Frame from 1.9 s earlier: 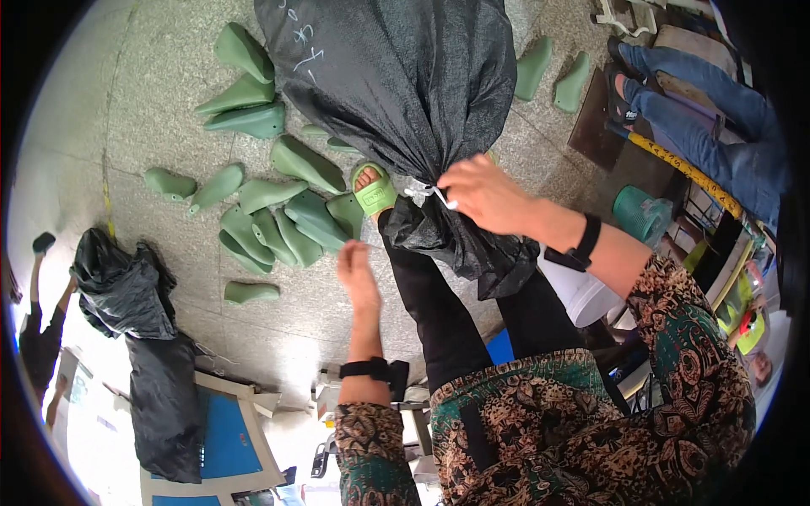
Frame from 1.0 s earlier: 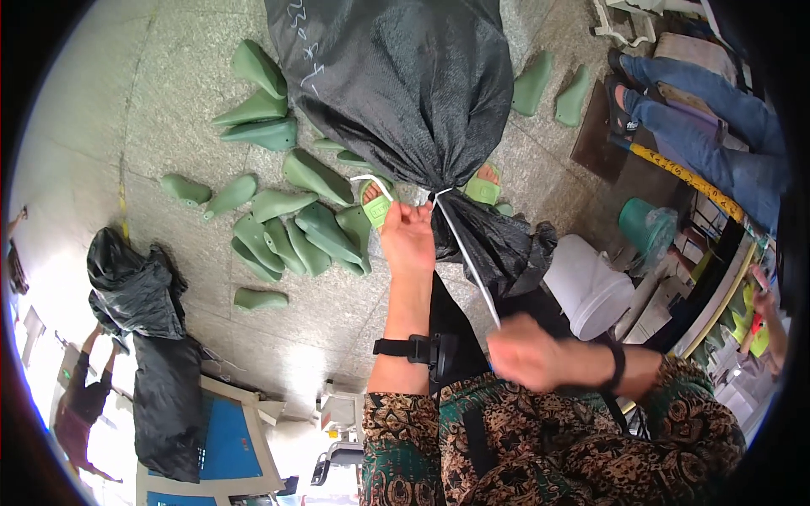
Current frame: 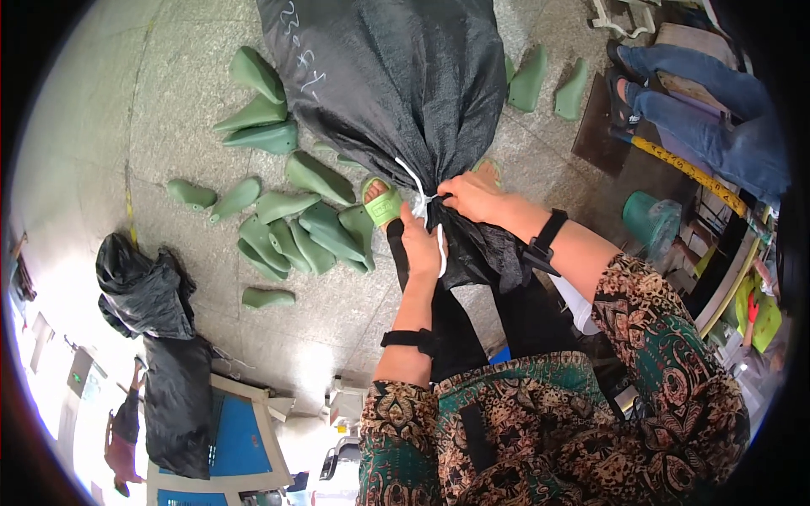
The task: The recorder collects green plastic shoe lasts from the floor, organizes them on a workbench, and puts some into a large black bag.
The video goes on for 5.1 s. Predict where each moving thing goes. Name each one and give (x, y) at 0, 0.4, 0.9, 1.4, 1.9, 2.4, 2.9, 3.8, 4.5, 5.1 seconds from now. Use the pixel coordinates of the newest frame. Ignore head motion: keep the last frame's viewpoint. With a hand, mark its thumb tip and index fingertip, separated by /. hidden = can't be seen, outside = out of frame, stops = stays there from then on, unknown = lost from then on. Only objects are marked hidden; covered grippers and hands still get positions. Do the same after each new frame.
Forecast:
white tie string: (423, 206) (425, 205) (425, 206) (439, 194) (424, 207) (433, 200) (639, 313) (233, 369) hidden hidden
left hand: (433, 228)/(404, 200) (440, 233)/(413, 199) (448, 240)/(411, 219) (445, 230)/(435, 208) (434, 235)/(416, 210) (435, 240)/(415, 218) (567, 352)/(570, 324) (215, 464)/(221, 468) (393, 361)/(382, 345) (196, 201)/(200, 186)
right hand: (449, 197)/(449, 195) (447, 214)/(444, 208) (450, 202)/(450, 194) (452, 201)/(453, 196) (449, 205)/(456, 201) (474, 227)/(489, 232) (606, 384)/(617, 389) (501, 309)/(497, 292) (608, 217)/(603, 209) (601, 18)/(594, 32)

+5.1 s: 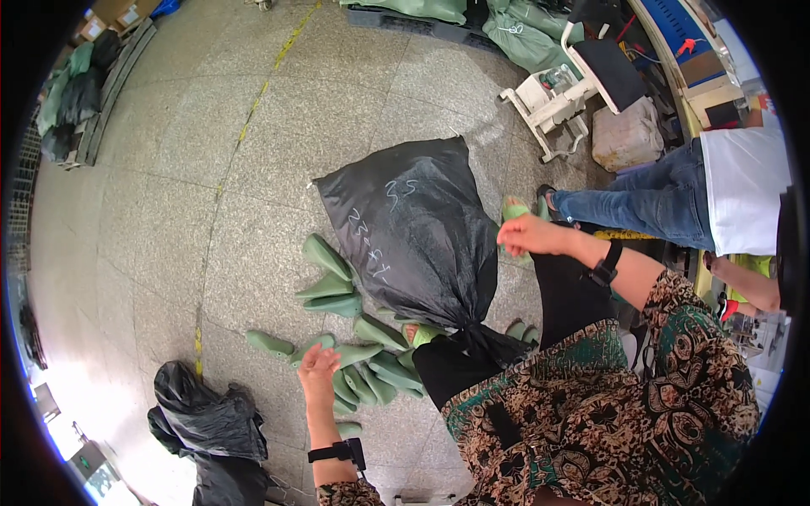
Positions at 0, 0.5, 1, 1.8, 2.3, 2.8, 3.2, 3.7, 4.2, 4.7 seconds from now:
black woven sack marked 35: (415, 234) (415, 234) (402, 240) (408, 236) (437, 253) (413, 311) (407, 306) (418, 295) (461, 347) (489, 384)
left hand: (326, 355)/(321, 347) (331, 276)/(333, 278) (301, 190)/(296, 201) (321, 189)/(327, 194) (377, 283)/(370, 282) (384, 366)/(382, 364) (343, 350)/(336, 333) (328, 330)/(333, 333) (409, 429)/(415, 436) (440, 461)/(445, 464)
right hand: (503, 239)/(503, 244) (466, 147)/(467, 154) (464, 142)/(464, 151) (470, 131)/(465, 140) (509, 173)/(501, 177) (472, 247)/(466, 256) (483, 247)/(477, 257) (493, 254)/(487, 261) (550, 329)/(550, 337) (580, 383)/(580, 391)

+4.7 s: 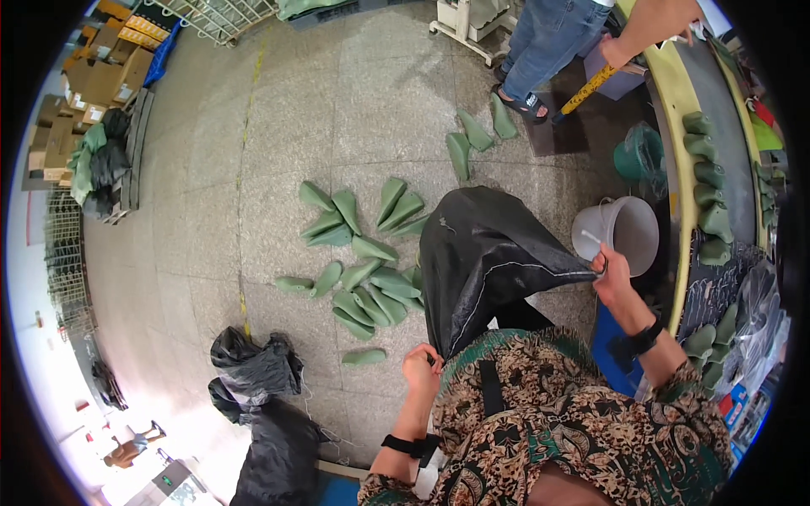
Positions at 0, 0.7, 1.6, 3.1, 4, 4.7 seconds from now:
black woven sack marked 35: (487, 259) (527, 298) (514, 298) (523, 317) (513, 321) (497, 364)
left hand: (429, 354)/(434, 357) (490, 400)/(501, 404) (514, 365)/(524, 367) (476, 481)/(487, 482) (472, 405)/(478, 387) (485, 386)/(490, 390)
right hand: (602, 242)/(604, 253) (622, 279)/(629, 297) (614, 263)/(624, 274) (557, 344)/(545, 335) (478, 377)/(468, 372) (502, 405)/(488, 402)

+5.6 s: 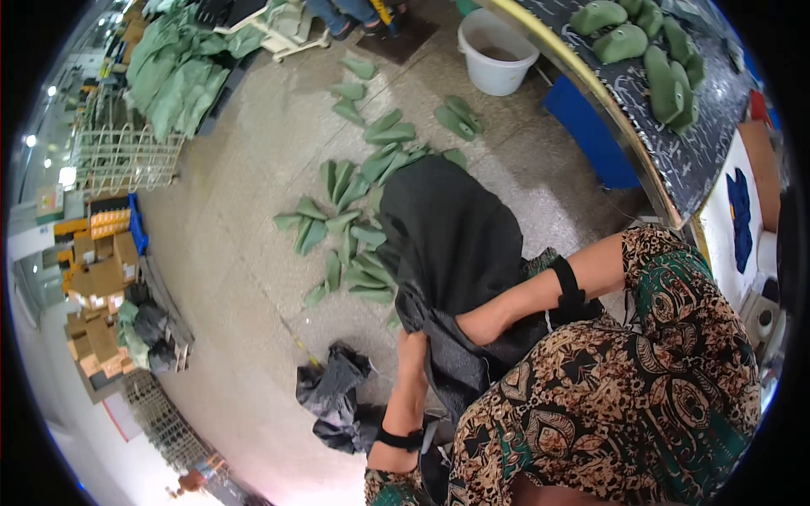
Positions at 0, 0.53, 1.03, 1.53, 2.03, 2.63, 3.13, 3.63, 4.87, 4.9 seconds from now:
black woven sack marked 35: (456, 266) (463, 281) (474, 325) (455, 383) (432, 405) (411, 457) (438, 496) (406, 477) outside outside
left hand: (429, 333)/(436, 325) (446, 345)/(441, 328) (467, 379)/(460, 369) (454, 432)/(439, 423) (465, 413)/(439, 411) (486, 472)/(482, 467) outside/(433, 504) (402, 471)/(403, 470) (424, 498)/(431, 498) (421, 498)/(428, 497)
right hand: (459, 348)/(453, 349) (473, 239)/(474, 247) (469, 302)/(475, 314) (438, 357)/(439, 350) (476, 427)/(472, 424) (379, 407)/(374, 396) (450, 493)/(443, 483) (393, 489)/(376, 493) outside outside

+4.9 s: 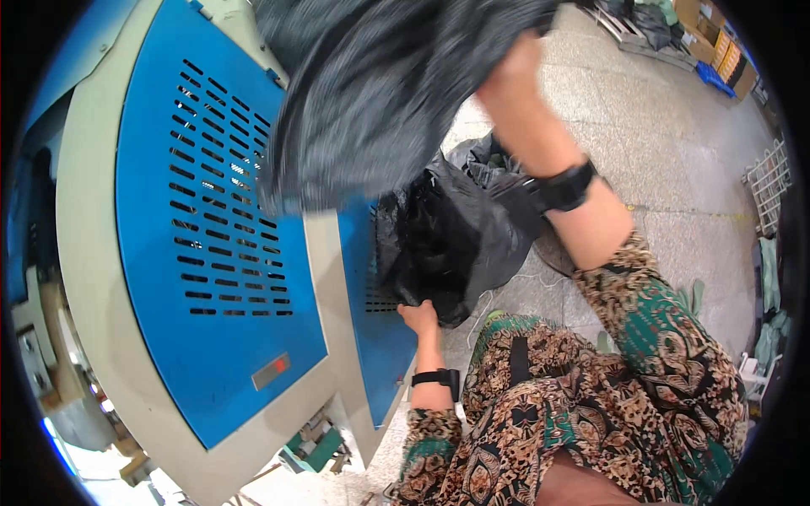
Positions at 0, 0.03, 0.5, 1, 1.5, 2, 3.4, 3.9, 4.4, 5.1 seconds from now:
black woven sack marked 35: (380, 89) (374, 92) (452, 233) (462, 244) hidden hidden hidden hidden hidden hidden
black sack stuffed with empty bags: (449, 247) (452, 244) (473, 194) (459, 234) (548, 212) (583, 303) hidden hidden hidden hidden
green plastic shoe last: hidden hidden hidden hidden (594, 438) (594, 438) (594, 438) (589, 440) (599, 458) outside
green plastic shoe last: hidden hidden hidden hidden (588, 452) (588, 452) (588, 452) (583, 453) (584, 466) outside
left hand: (423, 296)/(409, 298) (428, 292)/(415, 294) (420, 280)/(414, 260) (381, 327)/(367, 315) (513, 212)/(511, 186) (604, 346)/(617, 340) (575, 427)/(584, 423) (575, 431)/(586, 427) (593, 445)/(591, 440) outside
right hand: (514, 17)/(496, 6) (488, 26)/(471, 16) (506, 252)/(496, 221) (432, 291)/(425, 283) (559, 258)/(561, 250) (567, 424)/(568, 425) (567, 452)/(561, 460) (577, 443)/(565, 448) (581, 456)/(580, 449) outside

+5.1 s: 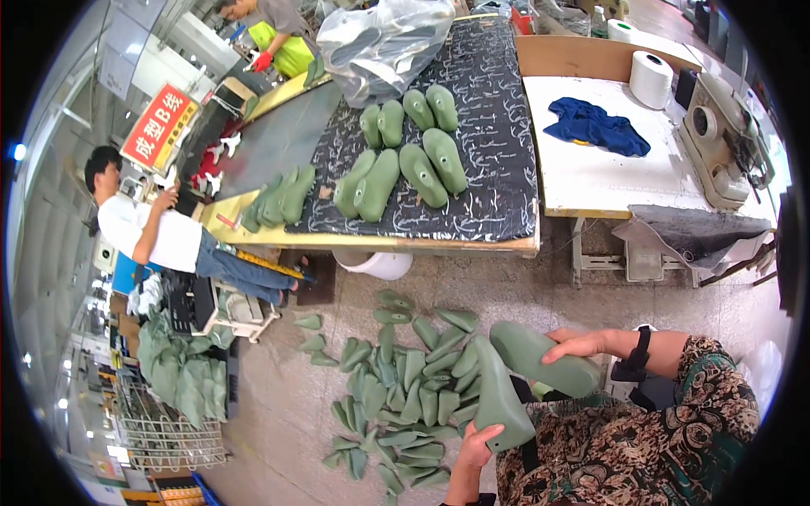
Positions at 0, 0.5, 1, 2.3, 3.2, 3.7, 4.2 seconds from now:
green plastic shoe last: (499, 398) (499, 217) (482, 170) stops
green plastic shoe last: (544, 359) (523, 177) (506, 157) stops
blue cloth: (597, 128) (597, 128) (597, 128) (494, 136) (480, 116) (566, 123) (557, 114)
left hand: (500, 426)/(503, 407) (511, 244)/(507, 233) (512, 207)/(487, 181) (515, 195)/(498, 195) (517, 190)/(499, 191) (516, 187)/(498, 190) (376, 200)/(352, 200)
right hand: (545, 360)/(538, 357) (518, 189)/(538, 172) (510, 182)/(524, 169) (477, 141)/(485, 140) (484, 95)/(485, 97) (577, 137)/(573, 119) (517, 178)/(523, 163)

